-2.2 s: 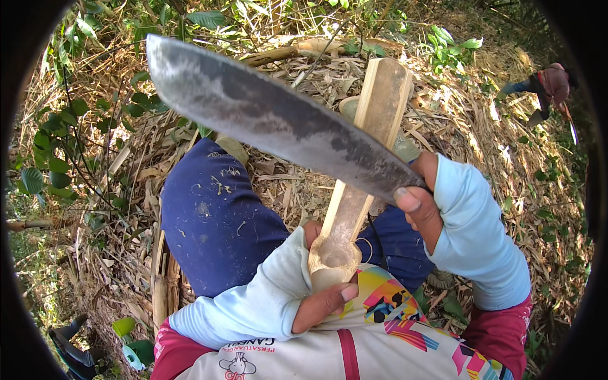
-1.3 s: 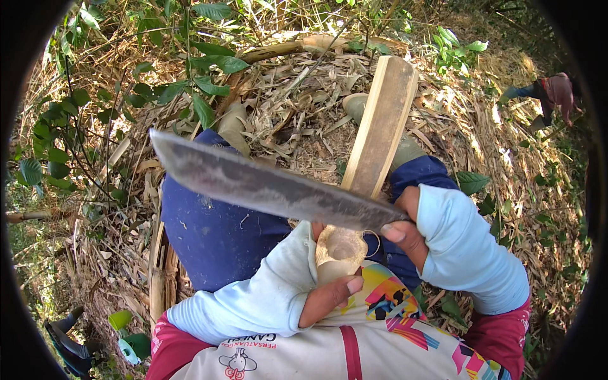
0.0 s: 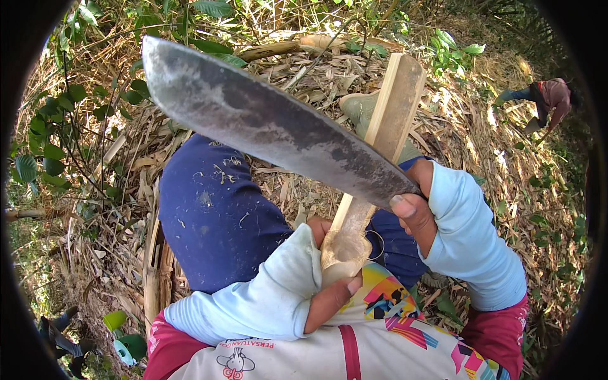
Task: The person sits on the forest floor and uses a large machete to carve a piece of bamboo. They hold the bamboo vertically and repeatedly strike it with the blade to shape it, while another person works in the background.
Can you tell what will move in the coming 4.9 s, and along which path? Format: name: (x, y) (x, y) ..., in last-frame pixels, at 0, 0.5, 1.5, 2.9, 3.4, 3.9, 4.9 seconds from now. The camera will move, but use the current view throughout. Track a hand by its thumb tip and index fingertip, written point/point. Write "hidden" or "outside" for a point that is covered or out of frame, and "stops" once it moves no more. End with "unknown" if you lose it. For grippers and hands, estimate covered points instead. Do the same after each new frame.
large machete with wooden handle: (295, 136) (282, 181) (334, 96) (289, 177) (301, 145) (308, 111) (304, 131)
carved split bamboo piece: (372, 171) (364, 173) (366, 178) (360, 179) (360, 175) (360, 177) (360, 180)
left hand: (347, 280)/(344, 237) (351, 276)/(343, 228) (366, 294)/(335, 231) (357, 287)/(336, 224) (356, 286)/(336, 230) stops
right hand: (387, 213)/(413, 211) (380, 226)/(407, 219) (410, 185)/(428, 195) (390, 219)/(412, 220) (401, 211)/(416, 211) (413, 189)/(432, 191) (408, 199)/(426, 200)

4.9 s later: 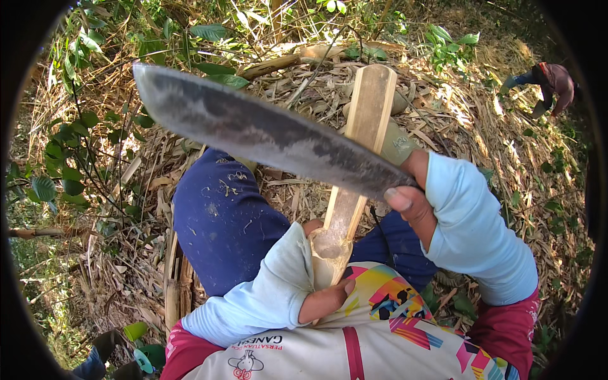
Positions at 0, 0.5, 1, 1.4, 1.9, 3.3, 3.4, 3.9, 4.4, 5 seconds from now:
large machete with wooden handle: (290, 142) (298, 124) (290, 179) (282, 199) (282, 171) (291, 115) (294, 113) (287, 112) (291, 134) (272, 208)
carved split bamboo piece: (352, 182) (355, 186) (356, 182) (351, 185) (346, 186) (348, 189) (350, 190) (354, 193) stops
left hand: (350, 286)/(336, 234) (350, 289)/(341, 238) (351, 286)/(343, 235) (351, 284)/(344, 227) (348, 287)/(335, 226) (334, 291)/(337, 248) (334, 291)/(339, 248) (340, 294)/(335, 259) (336, 294)/(337, 260) (347, 290)/(350, 239)
right hand: (391, 195)/(414, 195) (398, 190)/(421, 192) (386, 220)/(416, 221) (382, 226)/(413, 226) (382, 225)/(414, 222) (408, 192)/(418, 186) (408, 190)/(421, 185) (405, 191)/(423, 186) (398, 209)/(409, 197) (375, 251)/(403, 246)

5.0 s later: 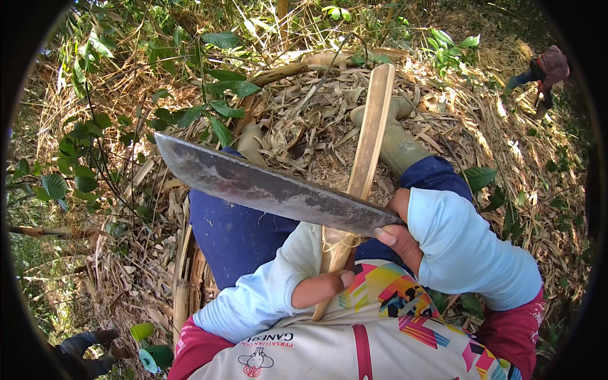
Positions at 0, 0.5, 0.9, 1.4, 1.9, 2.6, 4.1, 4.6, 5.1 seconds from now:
large machete with wooden handle: (288, 197) (318, 99) (297, 111) (284, 148) (276, 203) (298, 116) (303, 114) (296, 137) (291, 174)
left hand: (357, 274)/(359, 228) (347, 280)/(345, 243) (338, 287)/(348, 246) (335, 286)/(348, 246) (341, 282)/(348, 247) (355, 281)/(347, 235) (363, 285)/(352, 226) (363, 287)/(349, 221) (367, 283)/(354, 216)
right hand: (383, 234)/(408, 230) (414, 183)/(428, 186) (400, 180)/(420, 183) (385, 209)/(404, 204) (371, 243)/(393, 237) (402, 178)/(420, 180) (402, 185)/(422, 185) (394, 192)/(410, 191) (383, 224)/(403, 221)

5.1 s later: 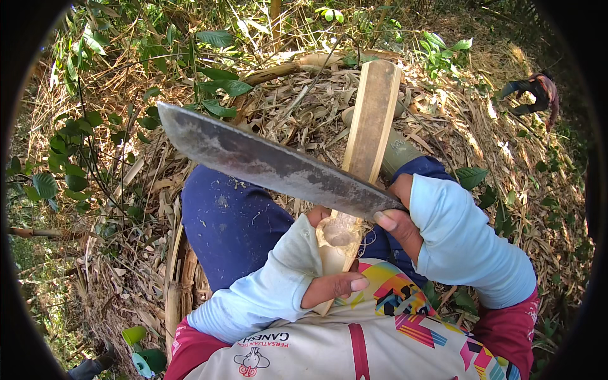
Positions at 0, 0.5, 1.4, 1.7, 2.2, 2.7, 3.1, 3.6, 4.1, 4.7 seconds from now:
large machete with wooden handle: (290, 172) (297, 133) (288, 160) (284, 185) (456, 115) (470, 159) (468, 150) (407, 100) (389, 89) (396, 78)
carved split bamboo piece: (358, 180) (358, 182) (356, 178) (356, 179) (356, 179) (351, 183) (345, 179) (354, 176) (354, 172) (356, 177)
left hand: (366, 281)/(350, 215) (363, 280)/(346, 219) (361, 278)/(340, 228) (363, 275)/(345, 211) (361, 279)/(338, 230) (362, 287)/(341, 216) (361, 273)/(337, 202) (346, 243)/(339, 195) (353, 249)/(343, 200) (345, 252)/(346, 199)
right hand: (382, 221)/(401, 218) (394, 200)/(412, 198) (383, 208)/(398, 204) (375, 225)/(396, 221) (454, 180)/(434, 182) (443, 261)/(440, 199) (429, 254)/(446, 187) (343, 238)/(371, 164) (347, 218)/(360, 162) (352, 215)/(356, 157)

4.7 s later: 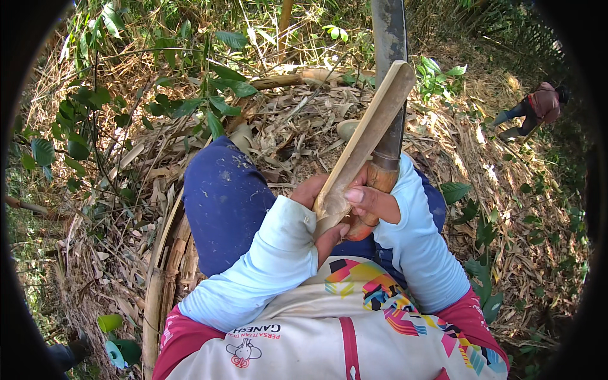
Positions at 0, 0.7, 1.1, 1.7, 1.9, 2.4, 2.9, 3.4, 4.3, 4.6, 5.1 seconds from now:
large machete with wooden handle: (391, 85) (404, 104) (426, 99) (368, 101) (296, 255) (292, 262) (295, 278) (301, 273) (304, 275) (302, 291) (316, 146)
carved split bamboo piece: (353, 161) (355, 175) (337, 159) (339, 164) (346, 164) (379, 181) (389, 199) (389, 189) (371, 177) (378, 185) (358, 170)
left hand: (340, 229)/(344, 178) (351, 254)/(339, 197) (344, 224)/(321, 180) (351, 234)/(331, 186) (329, 217)/(340, 191) (348, 239)/(345, 200) (358, 246)/(351, 204) (351, 254)/(349, 217) (350, 250)/(351, 221) (347, 248)/(350, 220) (352, 250)/(341, 213)
right hand: (350, 190)/(353, 148) (364, 196)/(350, 162) (375, 187)/(384, 152) (390, 207)/(394, 186) (394, 231)/(386, 208) (391, 242)/(377, 218) (387, 237)/(371, 217) (395, 229)/(381, 213) (401, 239)/(391, 219) (397, 240)/(385, 224) (390, 242)/(394, 218)

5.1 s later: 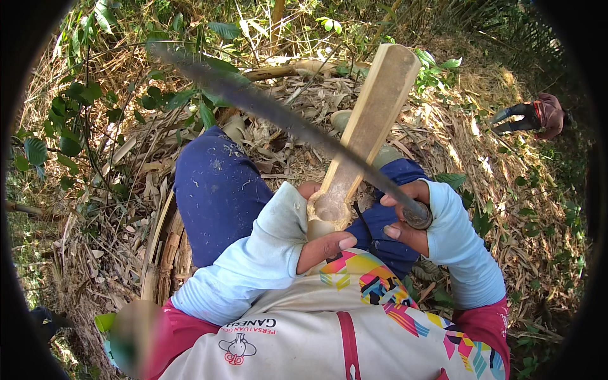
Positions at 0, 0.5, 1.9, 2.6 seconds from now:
large machete with wooden handle: (309, 133) (411, 83) (369, 110) (348, 154)
carved split bamboo piece: (353, 157) (336, 147) (354, 167) (289, 162)
left hand: (348, 240)/(336, 201) (339, 218)/(322, 184) (337, 218)/(331, 195) (289, 161)/(299, 185)
right hand: (387, 231)/(391, 206) (336, 195)/(352, 173) (352, 184)/(349, 161) (336, 214)/(346, 203)

